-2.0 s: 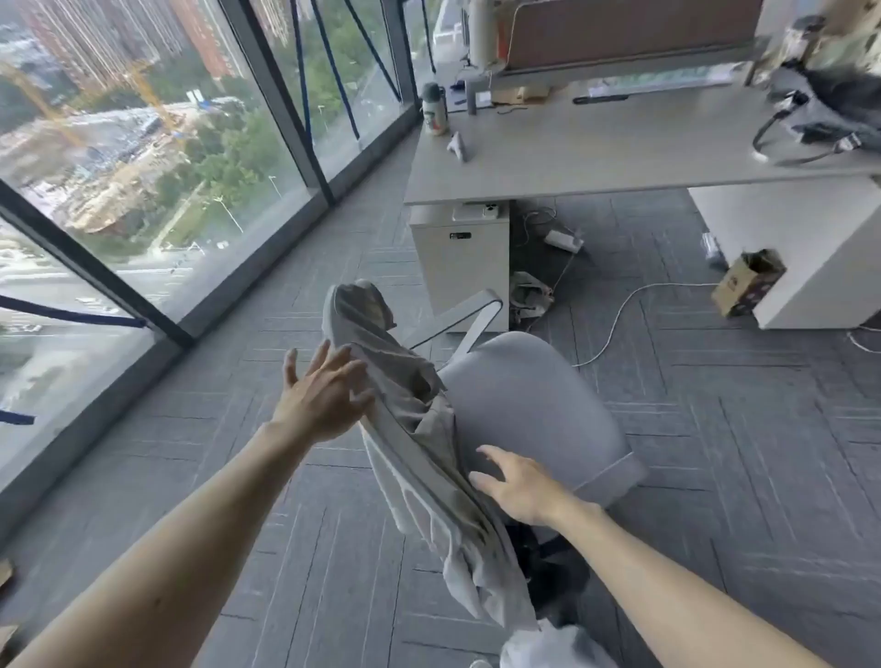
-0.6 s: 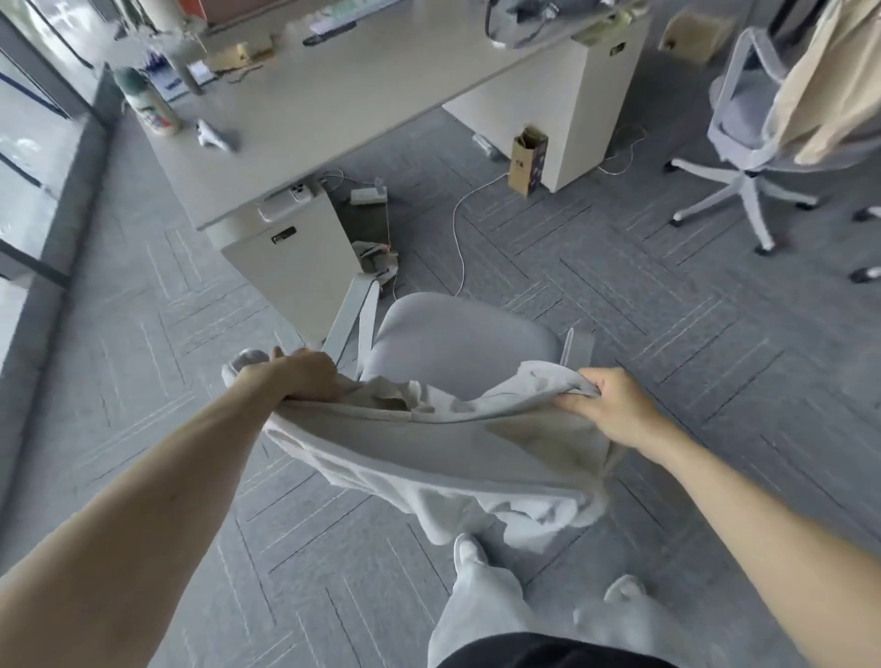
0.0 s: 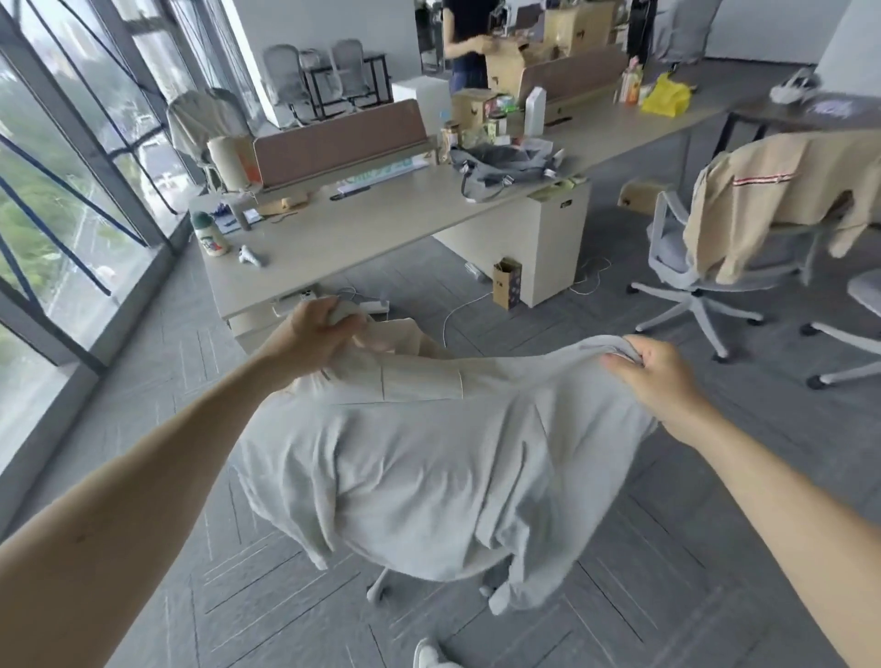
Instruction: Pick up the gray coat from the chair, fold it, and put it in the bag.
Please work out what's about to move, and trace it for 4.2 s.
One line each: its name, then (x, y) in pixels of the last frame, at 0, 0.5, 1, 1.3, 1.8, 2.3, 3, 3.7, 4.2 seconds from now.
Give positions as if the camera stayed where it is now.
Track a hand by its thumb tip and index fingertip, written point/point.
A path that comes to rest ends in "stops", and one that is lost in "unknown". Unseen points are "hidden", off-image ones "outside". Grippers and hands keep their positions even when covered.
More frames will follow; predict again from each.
light gray zip-up coat: (440, 468) (716, 464) (839, 344) (854, 255) (782, 170) (627, 157) (485, 140) (425, 129) (391, 125)
left hand: (369, 322)/(359, 331) (656, 216)/(663, 228) (817, 150)/(815, 162) (815, 133)/(811, 146) (759, 97)/(740, 113) (597, 105)/(597, 113) (443, 114)/(452, 120) (408, 122)/(403, 123) (360, 99)/(359, 110)
right hand: (603, 356)/(626, 374) outside outside outside (777, 110)/(769, 101) (600, 118)/(584, 122) (469, 111)/(462, 104) (404, 99)/(402, 102) (383, 87)/(376, 93)

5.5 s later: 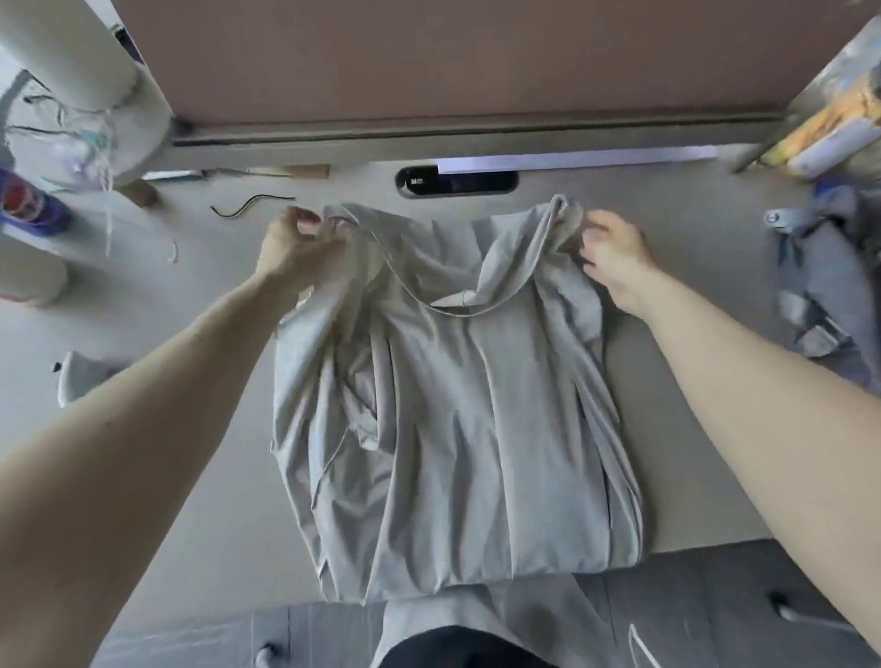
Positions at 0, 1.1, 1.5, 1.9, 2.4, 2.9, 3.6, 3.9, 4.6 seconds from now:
light gray zip-up coat: (457, 413) (487, 451) (461, 432) (461, 402) (471, 412) (475, 412) (495, 417) (475, 408) (447, 424)
left hand: (346, 232)/(322, 219) (205, 341)/(197, 327) (320, 305)/(303, 306) (299, 416)/(247, 412) (317, 470)/(312, 464) (443, 478)/(424, 477) (425, 470)/(408, 470) (372, 433)/(371, 439) (256, 420)/(238, 414)
right hand: (585, 238)/(575, 223) (716, 330)/(719, 339) (585, 266)/(585, 270) (599, 416)/(623, 391) (621, 439)/(629, 447) (629, 388)/(643, 381) (636, 382)/(653, 381) (589, 474)/(587, 482) (541, 477)/(535, 477)

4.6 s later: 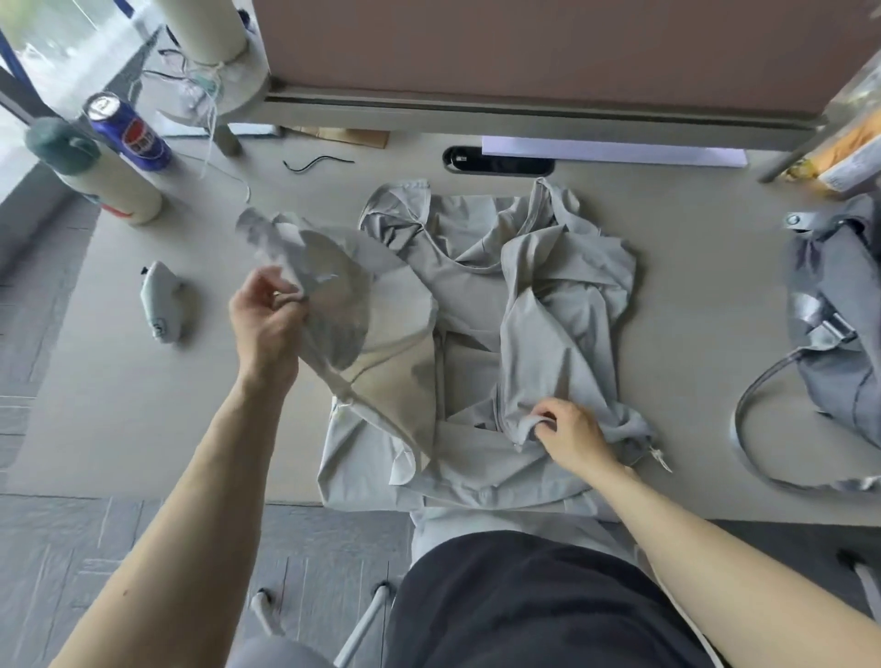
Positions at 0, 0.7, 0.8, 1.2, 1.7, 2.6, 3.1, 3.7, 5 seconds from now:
light gray zip-up coat: (461, 351) (483, 353) (483, 351) (482, 352) (482, 347) (489, 354) (490, 357) (489, 352) (487, 349)
left hand: (305, 312)/(294, 296) (436, 458)/(430, 459) (454, 467)/(427, 480) (470, 474)/(457, 493) (488, 465)/(479, 467) (535, 386)/(519, 384) (521, 378)/(505, 383) (524, 377)/(514, 381) (528, 385)/(516, 389)
right hand: (541, 424)/(535, 424) (536, 467)/(531, 443) (530, 474)/(533, 445) (520, 461)/(529, 472) (505, 458)/(510, 458) (531, 388)/(526, 379) (523, 397)/(522, 380) (534, 391)/(526, 371) (533, 386)/(532, 374)

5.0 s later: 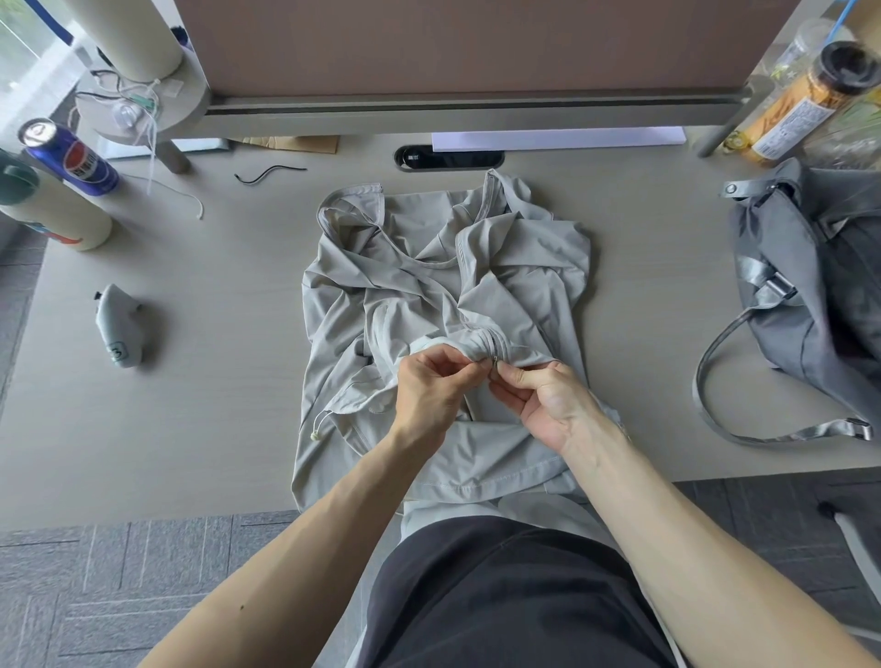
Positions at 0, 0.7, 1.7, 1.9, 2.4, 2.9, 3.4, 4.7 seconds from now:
light gray zip-up coat: (446, 337) (446, 341) (445, 338) (444, 335) (445, 336) (445, 339) (444, 349) (487, 365)
left hand: (489, 368)/(476, 373) (493, 385)/(477, 386) (485, 373)/(471, 371) (481, 360)/(464, 359) (474, 368)/(456, 360) (480, 357)/(466, 383) (452, 376)/(450, 396) (500, 439)/(475, 459)
right hand: (494, 369)/(492, 357) (490, 376)/(492, 360) (485, 362)/(488, 365) (482, 349)/(483, 377) (476, 363)/(477, 356) (479, 362)/(475, 359) (492, 330)/(490, 333) (506, 288)/(499, 288)

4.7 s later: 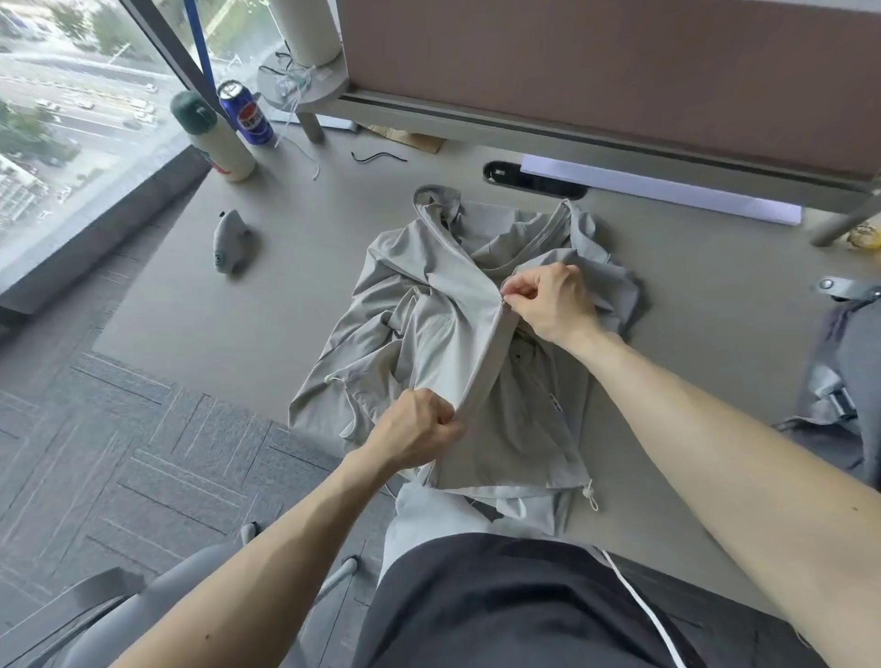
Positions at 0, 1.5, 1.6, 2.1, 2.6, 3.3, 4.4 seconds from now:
light gray zip-up coat: (465, 355) (467, 323) (466, 321) (459, 317) (460, 318) (460, 319) (468, 322)
left hand: (453, 425)/(421, 430) (496, 246)/(473, 261) (492, 264)/(466, 272) (498, 267)/(460, 284) (498, 246)/(472, 257) (486, 301)/(456, 308) (524, 229)/(535, 230)
right hand: (509, 295)/(505, 294) (513, 218)/(509, 214) (522, 212)/(518, 210) (530, 200)/(524, 197) (533, 203)/(530, 203) (544, 198)/(542, 198) (536, 253)/(536, 248)

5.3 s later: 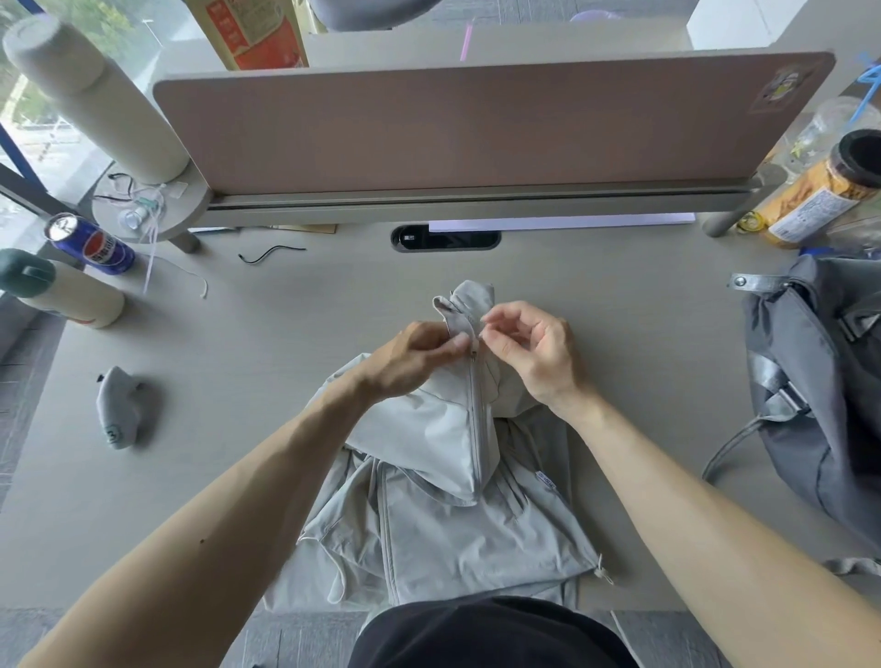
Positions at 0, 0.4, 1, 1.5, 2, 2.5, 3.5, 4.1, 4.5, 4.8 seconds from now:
left hand: (476, 337)/(463, 361) (471, 341)/(482, 334) (481, 330)/(464, 355) (470, 323)/(466, 342) (471, 330)/(472, 345) (467, 310)/(456, 304) (477, 389)/(474, 390) (492, 405)/(485, 411) (511, 414)/(496, 417) (514, 405)/(499, 403)
right hand: (481, 335)/(481, 324) (487, 322)/(480, 285) (488, 293)/(498, 282) (472, 364)/(486, 367) (473, 382)/(484, 397) (473, 392)/(487, 410) (506, 377)/(506, 376) (528, 362)/(530, 356) (563, 334)/(552, 326) (548, 326)/(547, 316)

